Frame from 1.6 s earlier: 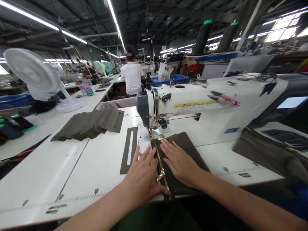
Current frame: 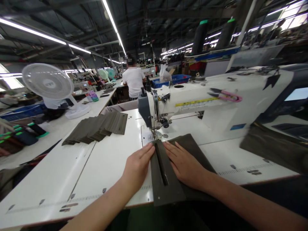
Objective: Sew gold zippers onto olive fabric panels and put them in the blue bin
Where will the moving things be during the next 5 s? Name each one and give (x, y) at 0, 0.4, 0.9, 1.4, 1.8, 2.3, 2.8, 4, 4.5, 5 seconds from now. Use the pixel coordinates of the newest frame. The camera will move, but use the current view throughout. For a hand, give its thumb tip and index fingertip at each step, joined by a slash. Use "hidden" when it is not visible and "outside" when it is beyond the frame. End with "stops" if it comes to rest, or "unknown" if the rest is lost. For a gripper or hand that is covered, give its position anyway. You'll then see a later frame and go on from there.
olive fabric panel with gold zipper: (187, 167) (187, 167) (187, 161) (188, 158) (188, 159) (187, 162) (180, 151) (181, 150) (181, 150) (179, 152)
olive slotted fabric strip: (163, 170) (165, 174) (161, 170) (157, 165) (157, 166) (164, 172) (163, 160) (158, 158) (159, 156) (163, 159)
left hand: (146, 157)/(154, 149) (152, 158)/(160, 152) (155, 157)/(160, 153) (152, 158)/(159, 148) (152, 156)/(160, 150) (153, 156)/(160, 150) (154, 146)/(159, 140) stops
right hand: (169, 161)/(160, 149) (171, 160)/(160, 148) (163, 157)/(157, 143) (163, 157)/(159, 141) (164, 155)/(161, 140) (168, 161)/(159, 147) (168, 151)/(158, 142) (161, 142)/(155, 133) (162, 144)/(159, 134) (166, 149)/(157, 139)

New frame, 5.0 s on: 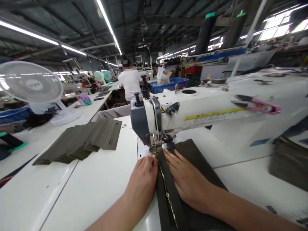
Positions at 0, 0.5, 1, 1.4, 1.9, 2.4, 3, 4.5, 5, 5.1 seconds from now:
olive fabric panel with gold zipper: (190, 183) (189, 182) (186, 170) (188, 174) (189, 177) (185, 165) (181, 154) (183, 152) (181, 154) (180, 154)
olive slotted fabric strip: (167, 189) (166, 190) (165, 179) (162, 178) (164, 180) (162, 168) (159, 156) (158, 153) (160, 156) (160, 159)
left hand: (155, 169)/(160, 162) (155, 168)/(159, 163) (153, 166)/(159, 163) (153, 182)/(161, 175) (156, 186)/(162, 182) (156, 173)/(160, 169) (152, 161)/(156, 161) (158, 177)/(162, 176) (160, 184)/(159, 184) (159, 188)/(156, 186)
right hand: (170, 175)/(157, 159) (168, 175)/(157, 159) (165, 165)/(155, 154) (177, 219)/(171, 213) (179, 225)/(170, 218) (172, 202)/(169, 202) (166, 178)/(163, 182) (165, 151)/(163, 154) (167, 150)/(165, 152) (168, 159)/(166, 159)

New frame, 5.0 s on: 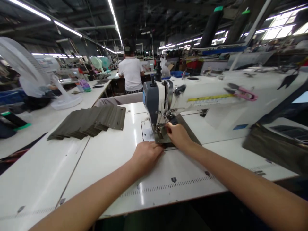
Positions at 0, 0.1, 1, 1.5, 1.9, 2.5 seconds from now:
olive fabric panel with gold zipper: (180, 131) (178, 131) (180, 129) (178, 127) (177, 124) (176, 123)
left hand: (162, 151)/(160, 152) (161, 153)/(158, 152) (159, 146)/(162, 145) (159, 139)/(161, 139) (156, 138)/(159, 136) (156, 134)/(158, 136)
right hand: (167, 130)/(165, 131) (168, 136)/(166, 136) (169, 148)/(165, 151) (168, 140)/(164, 145) (168, 137)/(166, 140) (164, 132)/(160, 134)

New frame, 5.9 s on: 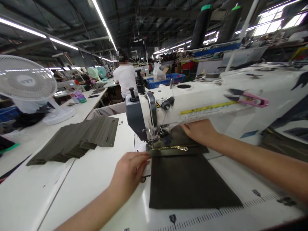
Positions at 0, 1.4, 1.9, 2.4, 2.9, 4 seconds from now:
olive fabric panel with gold zipper: (185, 166) (181, 168) (180, 167) (179, 165) stops
olive slotted fabric strip: (176, 150) (180, 144) (180, 143) (179, 141) (177, 140) (176, 141)
left hand: (148, 160)/(153, 157) (150, 158)/(153, 156) (152, 156)/(153, 155) (151, 154)/(151, 155) (149, 152)/(151, 154) (144, 155)/(150, 156)
right hand: (177, 125)/(179, 125) (157, 159)/(156, 156) (157, 159)/(155, 148) (158, 156)/(155, 148) (158, 154)/(153, 148) (167, 150)/(162, 143)

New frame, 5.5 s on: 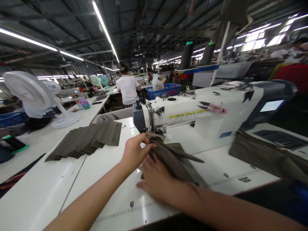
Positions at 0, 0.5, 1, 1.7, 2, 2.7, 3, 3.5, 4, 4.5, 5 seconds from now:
olive fabric panel with gold zipper: (176, 164) (176, 156) (178, 167) (179, 166) (177, 166) (178, 164) (176, 161) (173, 159) (172, 158) (170, 150) (169, 149)
olive slotted fabric strip: (177, 152) (157, 160) (159, 174) (161, 175) (159, 173) (163, 174) (161, 168) (158, 164) (157, 162) (155, 155) (154, 154)
left hand: (153, 145)/(147, 147) (149, 162)/(153, 164) (150, 160)/(155, 158) (149, 163)/(153, 159) (147, 158)/(154, 153) (151, 158)/(155, 156) (150, 157)/(155, 156) (149, 166)/(156, 162) (151, 163)/(156, 161) (150, 153)/(154, 152) (147, 155)/(152, 152)

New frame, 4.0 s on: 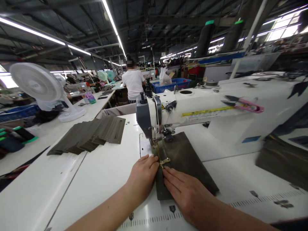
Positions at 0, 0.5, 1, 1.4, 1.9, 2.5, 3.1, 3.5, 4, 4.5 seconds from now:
olive fabric panel with gold zipper: (182, 164) (179, 154) (177, 152) (175, 150) (175, 150) (178, 148) (178, 148) (176, 144) (175, 146) (175, 142)
olive slotted fabric strip: (162, 167) (160, 158) (160, 156) (160, 155) (162, 155) (162, 155) (160, 151) (158, 146) (157, 150) (156, 144)
left hand: (155, 168)/(161, 165) (155, 155)/(159, 154) (151, 157)/(157, 154) (150, 157)/(155, 155) (150, 157)/(157, 152) (154, 158)/(160, 153) (156, 167)/(162, 163) (154, 158)/(161, 155) (155, 157)/(157, 158) (155, 153)/(156, 155)
right hand: (175, 189)/(162, 180) (167, 171)/(158, 166) (168, 168)/(157, 161) (162, 150)/(162, 148) (159, 145)/(163, 147) (161, 142)/(164, 144) (165, 171)/(158, 160) (162, 160)/(156, 153) (163, 159)/(157, 156) (162, 152)/(156, 151)

